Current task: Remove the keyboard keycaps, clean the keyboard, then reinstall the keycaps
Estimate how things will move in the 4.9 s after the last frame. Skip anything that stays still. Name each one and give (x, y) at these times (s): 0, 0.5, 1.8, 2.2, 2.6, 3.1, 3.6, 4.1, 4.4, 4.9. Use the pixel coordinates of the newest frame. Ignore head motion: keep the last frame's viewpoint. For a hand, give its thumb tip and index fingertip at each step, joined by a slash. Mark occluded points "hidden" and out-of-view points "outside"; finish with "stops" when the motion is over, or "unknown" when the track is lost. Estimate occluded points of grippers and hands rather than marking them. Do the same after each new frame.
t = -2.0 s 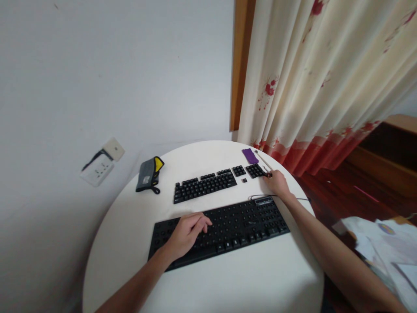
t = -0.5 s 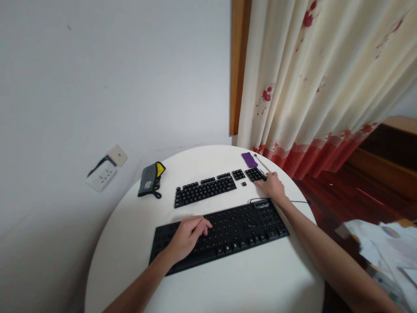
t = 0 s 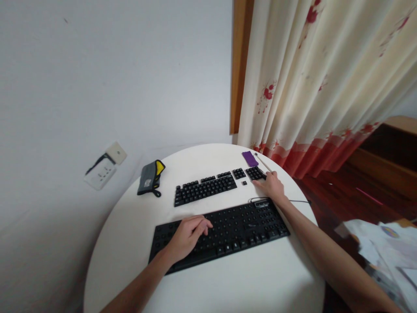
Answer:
wire keycap puller: hidden hidden (303, 172) (287, 176) (282, 174) (196, 270) (187, 283) (188, 282) (189, 280) (190, 268)
black keycap: hidden hidden (147, 310) (147, 310) (147, 310) (147, 310) (147, 310) outside outside (159, 302)
left hand: (207, 221)/(212, 230) (208, 221)/(212, 232) (157, 222)/(159, 220) (166, 244)/(168, 233) (177, 255)/(181, 238) (178, 259)/(185, 246) (178, 262)/(186, 246) (176, 262)/(186, 247) (176, 261)/(184, 245) (179, 301)/(182, 286)
right hand: (255, 180)/(266, 176) (254, 180)/(265, 176) (300, 169)/(288, 170) (291, 171)/(281, 171) (281, 170)/(278, 171) (181, 278)/(188, 277) (171, 298)/(175, 300) (182, 288)/(180, 296) (182, 284)/(183, 292) (184, 276)/(184, 284)

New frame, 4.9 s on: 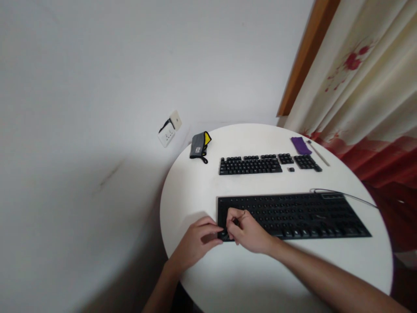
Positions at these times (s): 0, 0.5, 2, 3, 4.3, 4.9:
wire keycap puller: (235, 223) (238, 223) (254, 209) (252, 210) (231, 239) (243, 223)
black keycap: (223, 234) (227, 229) (221, 177) stops
black keycap: (234, 234) (234, 234) (234, 234) (234, 234) (229, 242) (231, 236)
left hand: (223, 242)/(225, 233) (222, 234)/(226, 229) (221, 180)/(219, 176) (221, 180)/(218, 173) (234, 202)/(238, 199) (235, 204)/(236, 200)
right hand: (229, 227)/(230, 232) (229, 223)/(232, 229) (245, 204)/(247, 212) (243, 206)/(246, 214) (225, 235)/(229, 241) (234, 225)/(235, 233)

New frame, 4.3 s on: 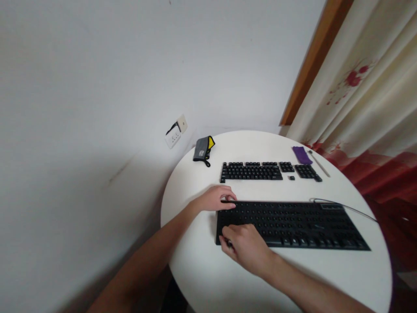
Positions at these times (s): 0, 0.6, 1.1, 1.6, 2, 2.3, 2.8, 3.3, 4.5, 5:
wire keycap puller: (229, 243) (241, 227) (258, 207) (258, 205) (260, 203) (260, 205) (258, 207) (258, 207) (257, 208) (253, 211)
black keycap: (228, 243) (230, 238) (243, 205) (243, 200) (244, 198) (235, 186) (230, 187) (228, 184) (227, 180) (227, 180)
left hand: (234, 206)/(238, 203) (235, 208)/(235, 204) (240, 202)/(243, 195) (245, 204)/(247, 199) (246, 202)/(249, 197) (235, 188)/(237, 183) (231, 190)/(231, 182) (229, 187)/(226, 170) (227, 183)/(222, 167) (227, 183)/(222, 167)
right hand: (224, 238)/(227, 245) (233, 228)/(233, 236) (250, 199)/(249, 209) (251, 198)/(244, 196) (253, 197)/(247, 196) (251, 198)/(245, 202) (249, 199)/(243, 204) (249, 200)/(243, 205) (248, 201)/(241, 206) (253, 202)/(241, 210)

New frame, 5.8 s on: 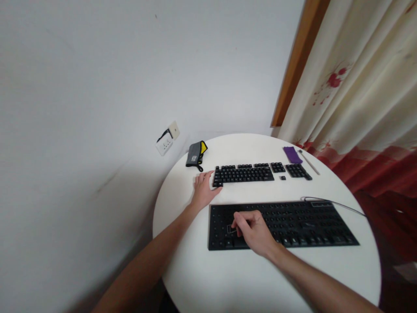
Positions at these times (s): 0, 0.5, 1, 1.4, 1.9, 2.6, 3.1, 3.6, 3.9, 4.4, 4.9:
wire keycap puller: (244, 223) (241, 230) (234, 245) (237, 235) (250, 213) (263, 198) (265, 198) (264, 201) (264, 201) (264, 201) (278, 200)
black keycap: (229, 243) (229, 243) (232, 244) (230, 243) (235, 214) (248, 195) (241, 189) (226, 185) stops
left hand: (219, 187)/(214, 172) (232, 206)/(236, 207) (234, 212)/(240, 210) (234, 213)/(240, 210) (234, 201)/(239, 202) (248, 198)/(251, 193) (241, 191)/(242, 188) (227, 188)/(228, 183) (227, 188)/(228, 176) (226, 187)/(227, 170) (230, 184)/(233, 178)
right hand: (234, 213)/(234, 233) (226, 226)/(242, 248) (217, 239)/(228, 255) (227, 231)/(232, 246) (241, 204)/(238, 217) (254, 188)/(248, 194) (256, 188)/(250, 197) (254, 190)/(248, 198) (253, 190)/(247, 198) (252, 191)/(246, 199) (266, 186)/(253, 191)

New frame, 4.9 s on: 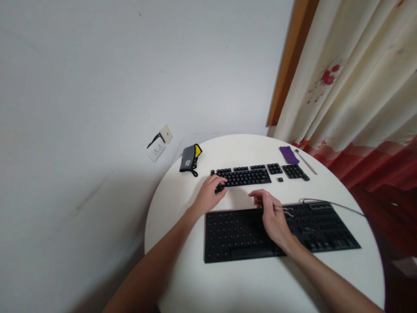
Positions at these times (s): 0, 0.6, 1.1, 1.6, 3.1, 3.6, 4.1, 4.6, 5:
wire keycap puller: (276, 207) (254, 251) (260, 265) (264, 262) (268, 267) (273, 259) (266, 214) (240, 190) (238, 190)
black spacebar keycap: (252, 252) (252, 252) (251, 252) (253, 249) (255, 250) (258, 242) (260, 208) (240, 191) (238, 190)
left hand: (226, 189)/(229, 182) (243, 215)/(248, 211) (244, 215)/(249, 211) (244, 215)/(249, 211) (244, 216)/(247, 212) (244, 215)/(246, 211) (238, 206)/(238, 207) (211, 174)/(213, 181) (211, 174)/(214, 181)
right hand: (263, 193)/(249, 198) (244, 247)/(245, 245) (251, 256)/(255, 255) (252, 252)/(253, 249) (254, 257)/(254, 251) (257, 249)/(257, 245) (261, 210)/(259, 209) (238, 195)/(239, 190) (237, 192)/(238, 189)

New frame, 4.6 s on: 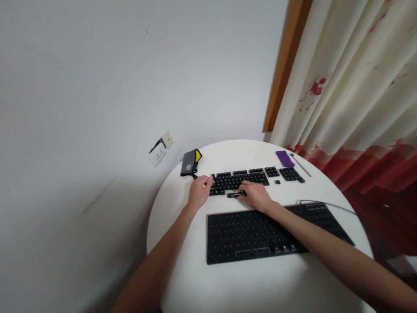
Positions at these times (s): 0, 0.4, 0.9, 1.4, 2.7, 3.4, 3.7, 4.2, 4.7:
wire keycap puller: (240, 193) (238, 192) (250, 183) (256, 186) (261, 185) (306, 204) (258, 205) (247, 199) (246, 197)
left hand: (212, 177)/(214, 184) (212, 177)/(215, 184) (221, 184)/(221, 185) (232, 195)/(232, 192) (223, 183)/(226, 182) (248, 209)/(249, 208) (245, 207)/(244, 204) (242, 206)/(242, 204) (242, 206)/(242, 204)
right hand: (239, 197)/(239, 193) (238, 195)/(238, 192) (245, 187)/(246, 185) (252, 193)/(255, 194) (254, 186)/(257, 191) (298, 202)/(287, 204) (262, 207)/(255, 207) (251, 200)/(247, 201) (250, 199)/(247, 200)

